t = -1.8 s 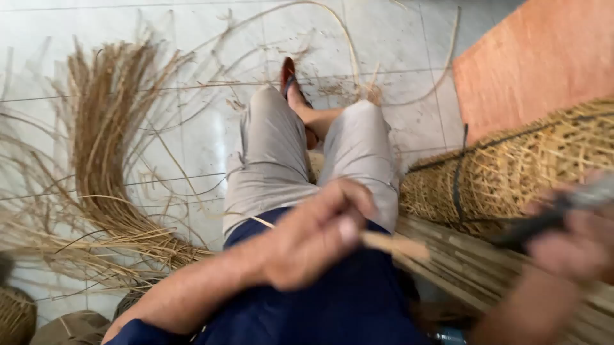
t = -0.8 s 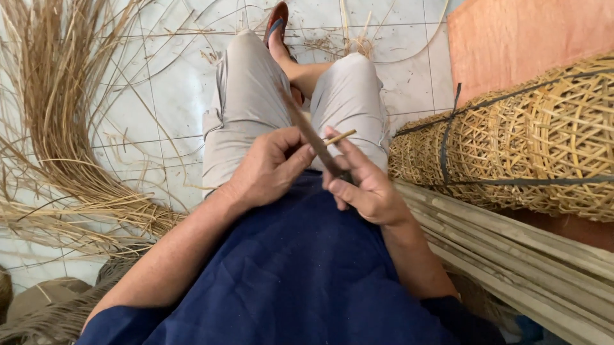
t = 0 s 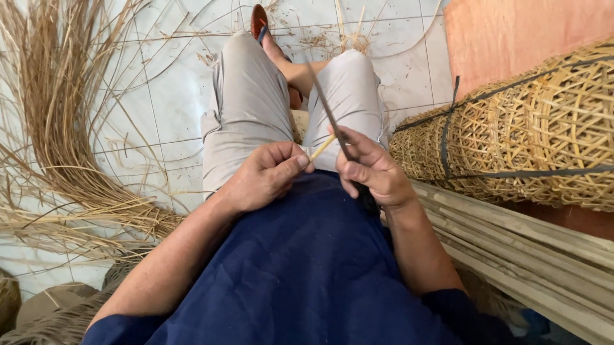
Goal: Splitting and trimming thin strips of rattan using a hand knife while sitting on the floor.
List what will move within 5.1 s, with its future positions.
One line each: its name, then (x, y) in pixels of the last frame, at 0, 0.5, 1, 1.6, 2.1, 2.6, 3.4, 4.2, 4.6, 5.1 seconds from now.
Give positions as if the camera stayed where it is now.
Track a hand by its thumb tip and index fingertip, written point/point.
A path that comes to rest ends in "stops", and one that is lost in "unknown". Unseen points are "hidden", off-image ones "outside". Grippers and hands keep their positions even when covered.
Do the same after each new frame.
black-handled knife: (339, 139) (314, 155) (297, 152) (334, 152) (347, 144) (333, 136) (312, 147) (302, 142) (296, 147) (460, 72)
thin rattan strip: (315, 155) (315, 155) (314, 168) (316, 151) (312, 150) (318, 155) (315, 144) (324, 155) (321, 156) (240, 162)
left hand: (305, 157)/(306, 171) (309, 156)/(308, 165) (300, 159)/(302, 167) (308, 159)/(312, 152) (306, 155)/(306, 150) (310, 166)/(314, 161) (310, 149)/(309, 146) (318, 159)/(315, 168) (311, 160)/(308, 168) (235, 167)/(235, 166)
right hand: (347, 167)/(334, 128) (329, 180)/(310, 138) (316, 179)/(306, 145) (346, 176)/(326, 139) (360, 174)/(332, 132) (347, 174)/(325, 138) (331, 184)/(322, 131) (321, 173)/(309, 125) (318, 181)/(305, 126) (460, 121)/(457, 84)

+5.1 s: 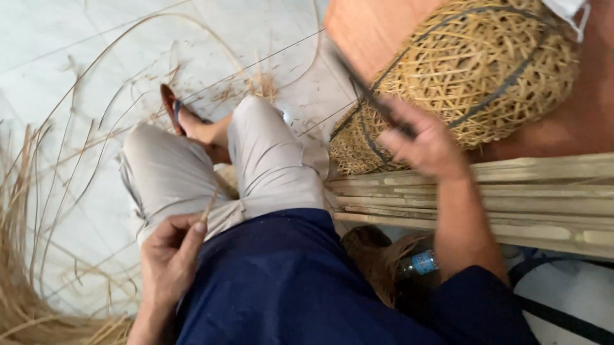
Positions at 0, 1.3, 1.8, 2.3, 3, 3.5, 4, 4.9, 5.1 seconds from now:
thin rattan strip: (203, 218) (242, 172) (256, 172) (241, 179) (233, 189) (227, 181) (249, 202) (243, 192) (241, 195)
left hand: (199, 225)/(200, 224) (237, 175)/(240, 169) (247, 181)/(245, 165) (225, 181)/(231, 173) (229, 198)/(235, 194) (226, 187)/(222, 181) (250, 212)/(259, 213) (240, 197)/(242, 192) (237, 195)/(240, 193)

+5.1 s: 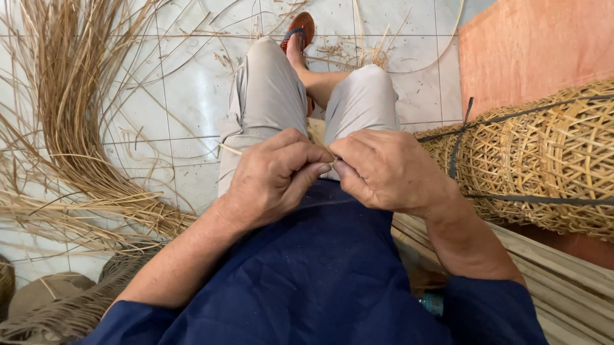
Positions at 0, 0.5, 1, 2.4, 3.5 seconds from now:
thin rattan strip: (332, 163) (330, 166) (324, 163) (322, 171) (325, 173)
left hand: (328, 162)/(331, 160) (326, 168)/(328, 167) (324, 167)/(325, 164) (317, 174)/(321, 173) (322, 180)/(320, 176)
right hand: (336, 161)/(333, 158) (340, 163)/(335, 167) (333, 156)/(332, 166) (335, 161)/(327, 170) (332, 170)/(342, 181)

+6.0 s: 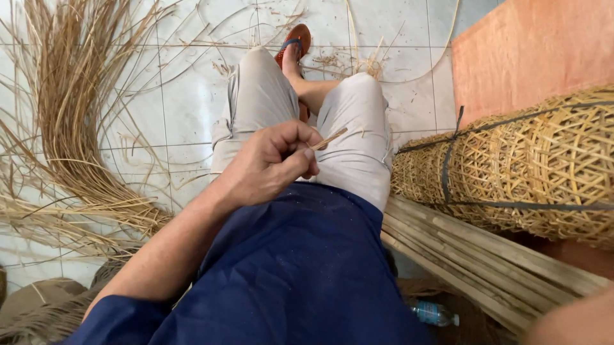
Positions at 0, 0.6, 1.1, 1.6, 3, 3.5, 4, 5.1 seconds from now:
black-handled knife: hidden (305, 150) (297, 153) (294, 157) (286, 158) (284, 168) (284, 167) (286, 160)
thin rattan strip: (319, 146) (325, 159) (318, 162) (316, 160) (310, 162) (310, 166) (299, 163) (276, 170)
left hand: (311, 154)/(323, 150) (322, 171)/(330, 170) (319, 174)/(320, 174) (320, 174)/(327, 173) (307, 186)/(312, 173) (308, 189)/(318, 167) (297, 182)/(303, 156) (299, 174)/(304, 156)
right hand: (547, 186)/(554, 159) (326, 182)/(320, 140) (319, 185)/(320, 139) (316, 188)/(323, 135) (310, 190)/(329, 130) (309, 194)/(318, 133) (309, 193)/(320, 134) (310, 188)/(320, 136)

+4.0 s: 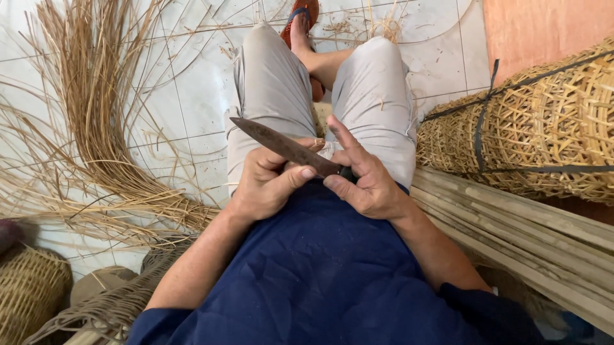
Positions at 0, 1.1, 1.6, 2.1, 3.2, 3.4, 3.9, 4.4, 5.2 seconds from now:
black-handled knife: (297, 153) (299, 145) (300, 138) (322, 134) (390, 111) (396, 107) (376, 119) (337, 138) (348, 123)
thin rattan strip: (313, 148) (289, 157) (281, 158) (313, 151) (318, 138) (326, 141) (335, 124) (339, 137) (333, 141)
left hand: (312, 168)/(316, 139) (314, 159)/(318, 139) (310, 154)/(313, 144) (308, 146)/(314, 144) (297, 149)/(295, 145) (310, 152)/(310, 134) (327, 130)/(330, 128) (330, 146)/(336, 146) (327, 143)/(326, 154)
right hand: (326, 178)/(332, 113) (327, 172)/(333, 116) (328, 168)/(336, 113) (345, 170)/(333, 126) (388, 138)/(375, 96) (393, 137)/(382, 94) (380, 152)/(367, 110) (356, 170)/(343, 121) (358, 162)/(346, 119)

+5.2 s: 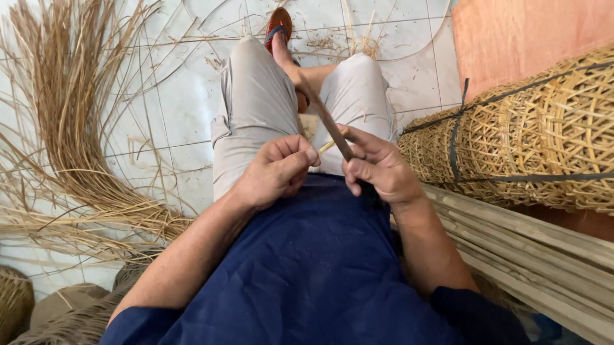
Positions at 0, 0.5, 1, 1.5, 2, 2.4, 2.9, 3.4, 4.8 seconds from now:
black-handled knife: (335, 133) (358, 138) (383, 122) (363, 136) (319, 154) (335, 161) (309, 170) (349, 156) (315, 156)
thin rattan strip: (320, 150) (308, 140) (311, 147) (310, 142) (308, 153) (306, 144) (306, 152) (307, 159) (306, 137)
left hand: (315, 152)/(314, 162) (303, 144)/(303, 154) (305, 152)/(305, 161) (304, 146)/(305, 151) (313, 156)/(309, 161) (298, 151)/(296, 158) (298, 163)/(288, 177) (297, 165)/(294, 172) (297, 150)/(298, 156)
right hand: (344, 171)/(333, 130) (365, 163)/(359, 128) (369, 150)/(364, 100) (361, 159)/(348, 109) (334, 177)/(322, 141) (351, 183)/(334, 132) (330, 187)/(312, 143) (344, 166)/(330, 124) (334, 176)/(316, 125)

